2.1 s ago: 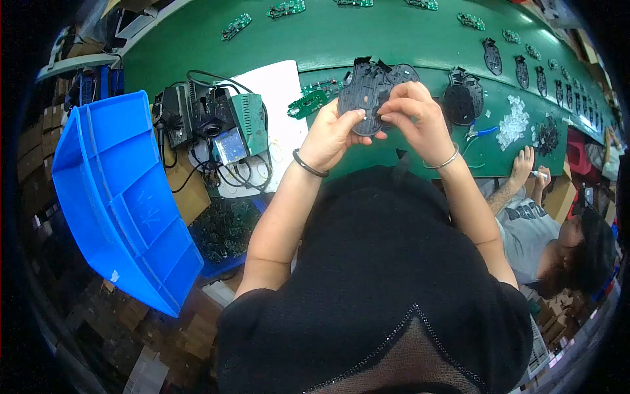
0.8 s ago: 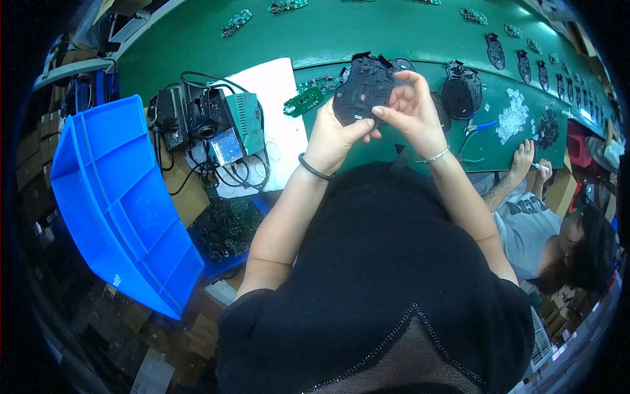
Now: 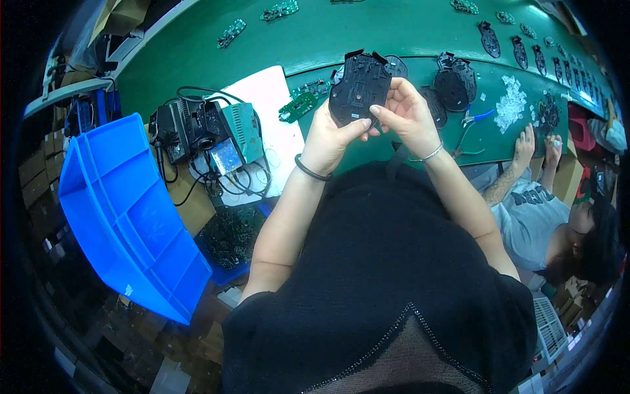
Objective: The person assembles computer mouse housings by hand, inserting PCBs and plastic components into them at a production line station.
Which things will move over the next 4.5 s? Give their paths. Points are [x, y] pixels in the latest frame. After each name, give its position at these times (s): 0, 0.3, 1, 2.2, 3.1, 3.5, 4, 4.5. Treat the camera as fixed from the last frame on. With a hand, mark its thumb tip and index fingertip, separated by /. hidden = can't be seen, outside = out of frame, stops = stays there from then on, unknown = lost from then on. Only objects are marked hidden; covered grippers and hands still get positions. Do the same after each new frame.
black mouse base shell: [359, 90] [359, 91] [450, 120] stops
black mouse base shell: [395, 68] [395, 68] [395, 68] [312, 89] [310, 101] [329, 93] [358, 91] [375, 92]
left hand: [371, 122]/[369, 103] [369, 122]/[367, 102] [343, 105]/[341, 105] [306, 88]/[320, 77] [311, 114]/[313, 97] [333, 113]/[333, 90] [365, 117]/[364, 92] [382, 119]/[377, 98]
right hand: [373, 107]/[380, 91] [373, 109]/[379, 92] [459, 127]/[465, 116] [366, 90]/[362, 88] [350, 117]/[349, 114] [376, 93]/[372, 91] [375, 109]/[373, 108] [386, 115]/[390, 111]

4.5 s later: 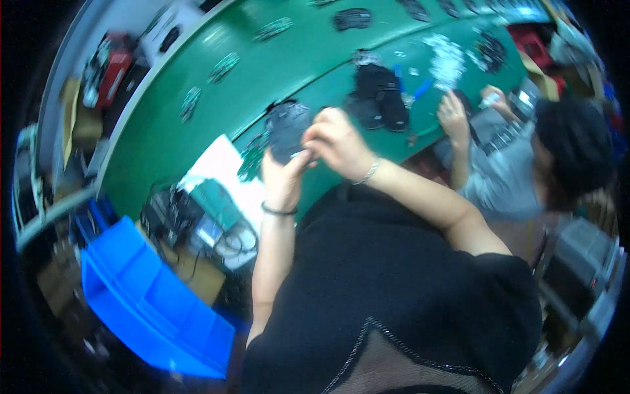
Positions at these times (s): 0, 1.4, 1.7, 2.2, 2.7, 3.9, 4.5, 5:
black mouse base shell: [289, 131] [319, 118] [310, 118] [299, 133] [305, 136] [391, 117] [396, 118] [396, 118]
black mouse base shell: [324, 127] [324, 127] [324, 127] [324, 127] [324, 127] [324, 127] [252, 141] [250, 147]
left hand: [309, 150]/[299, 133] [330, 143]/[326, 127] [325, 142]/[318, 125] [305, 148]/[301, 136] [302, 145]/[302, 137] [306, 130]/[300, 134] [251, 165]/[247, 141] [245, 172]/[244, 143]
right hand: [312, 144]/[314, 139] [331, 135]/[329, 123] [326, 128]/[321, 119] [311, 132]/[308, 123] [320, 132]/[316, 126] [404, 108]/[404, 102] [324, 148]/[317, 144] [314, 150]/[306, 144]

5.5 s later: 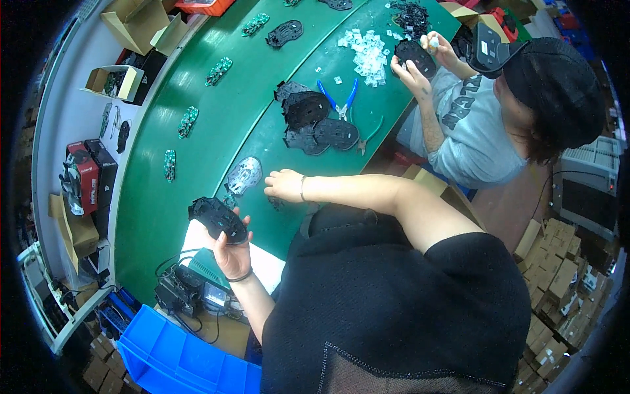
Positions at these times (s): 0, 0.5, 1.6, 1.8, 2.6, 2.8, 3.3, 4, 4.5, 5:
black mouse base shell: [219, 220] [226, 211] [225, 214] [226, 213] [227, 206] [230, 205] [231, 200] [241, 194] [323, 125] [323, 131]
left hand: [222, 235]/[207, 212] [234, 224]/[222, 203] [250, 210]/[234, 184] [258, 210]/[239, 182] [264, 208]/[237, 187] [264, 209]/[240, 191] [265, 206]/[251, 187] [268, 199]/[255, 186] [266, 205]/[267, 204] [242, 183]/[226, 178]
right hand: [277, 195]/[272, 194] [283, 184]/[283, 179] [275, 175]/[272, 175] [273, 182]/[270, 180] [267, 199]/[263, 197] [262, 200]/[260, 191] [264, 192]/[264, 187] [264, 194]/[262, 188] [333, 109]/[325, 100] [338, 108]/[332, 105]

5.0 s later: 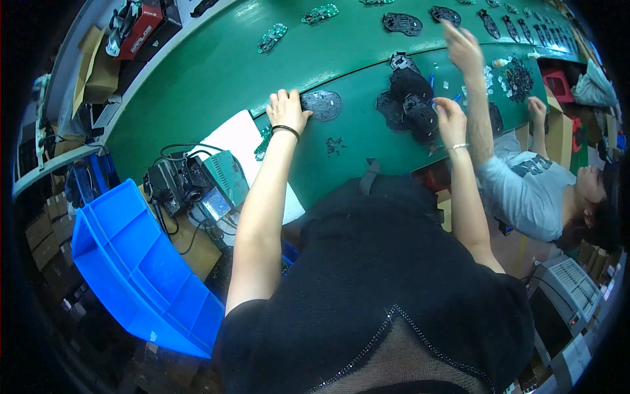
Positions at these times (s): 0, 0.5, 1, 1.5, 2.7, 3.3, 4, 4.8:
black mouse base shell: [320, 105] [333, 109] [273, 141] [287, 139] [304, 129] [312, 124] [326, 118] [424, 76]
green mouse circuit board: [263, 149] [263, 149] [263, 149] [263, 149] [263, 149] [263, 149] [263, 149] [274, 141]
left hand: [309, 111]/[297, 96] [321, 102]/[312, 88] [281, 137]/[295, 129] [299, 143]/[300, 128] [328, 149]/[322, 124] [331, 146]/[322, 124] [342, 142]/[332, 122] [280, 149]/[267, 137]
right hand: [437, 107]/[434, 101] [336, 97]/[332, 87] [348, 137]/[347, 131] [354, 136]/[353, 134] [338, 136]/[336, 131] [331, 134]/[332, 120] [344, 123]/[344, 113] [298, 117]/[285, 111]

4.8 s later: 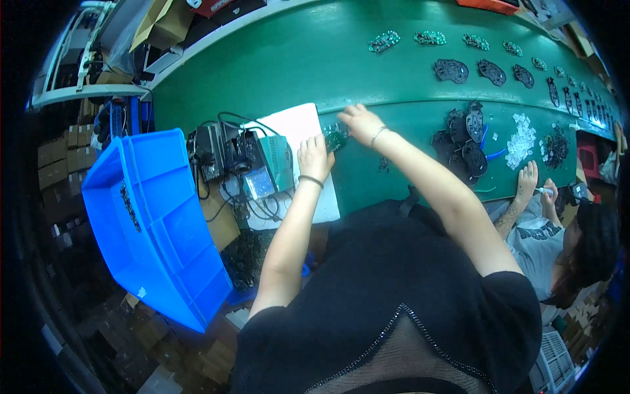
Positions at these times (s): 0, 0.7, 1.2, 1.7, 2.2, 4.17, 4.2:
green mouse circuit board: [330, 144] [292, 60] [283, 68] [288, 67] [298, 64] stops
green mouse circuit board: [337, 131] [341, 53] [333, 55] [369, 47] stops
left hand: [329, 153]/[321, 138] [300, 61]/[296, 62] [280, 82]/[278, 66] [286, 81]/[290, 62] [347, 138]/[343, 125] [254, 257]/[240, 259] [254, 258]/[240, 259]
right hand: [355, 128]/[343, 119] [336, 60]/[343, 65] [346, 69]/[339, 51] [393, 53]/[380, 40] [341, 62]/[337, 45] [262, 232]/[244, 235] [261, 232]/[244, 234]

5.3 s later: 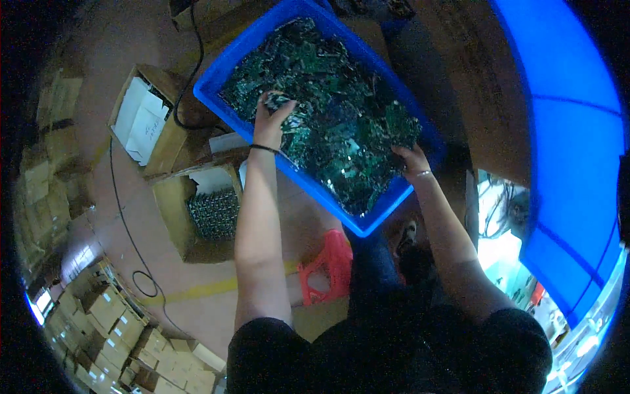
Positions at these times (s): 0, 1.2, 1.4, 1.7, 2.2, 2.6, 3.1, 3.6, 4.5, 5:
handful of green circuit boards: [401, 126] [523, 257] [518, 262] [518, 270] [523, 274] stops
green mouse circuit board: [277, 102] [505, 260] [506, 251] [508, 249] [513, 251] [513, 238] [522, 244] [529, 231] [558, 182] [535, 137]
green mouse circuit board: hidden hidden hidden hidden [513, 254] [520, 257] [535, 228] [543, 194] stops
green mouse circuit board: hidden hidden hidden hidden hidden hidden [530, 260] [530, 260] [521, 258] [517, 254]
left hand: [292, 106]/[280, 96] [517, 252]/[512, 251] [519, 246]/[511, 243] [518, 245]/[515, 237] [521, 253]/[520, 241] [509, 247]/[516, 230] [524, 254]/[522, 237] [526, 245]/[530, 227] [557, 191]/[560, 178] [541, 130]/[541, 128]
right hand: [392, 149]/[395, 139] [517, 263]/[523, 254] [510, 263]/[518, 255] [498, 270]/[516, 258] [513, 249]/[516, 242] [520, 261]/[523, 255] [533, 234]/[536, 228] [544, 216]/[543, 212] [528, 264]/[527, 260] [524, 262]/[525, 259]

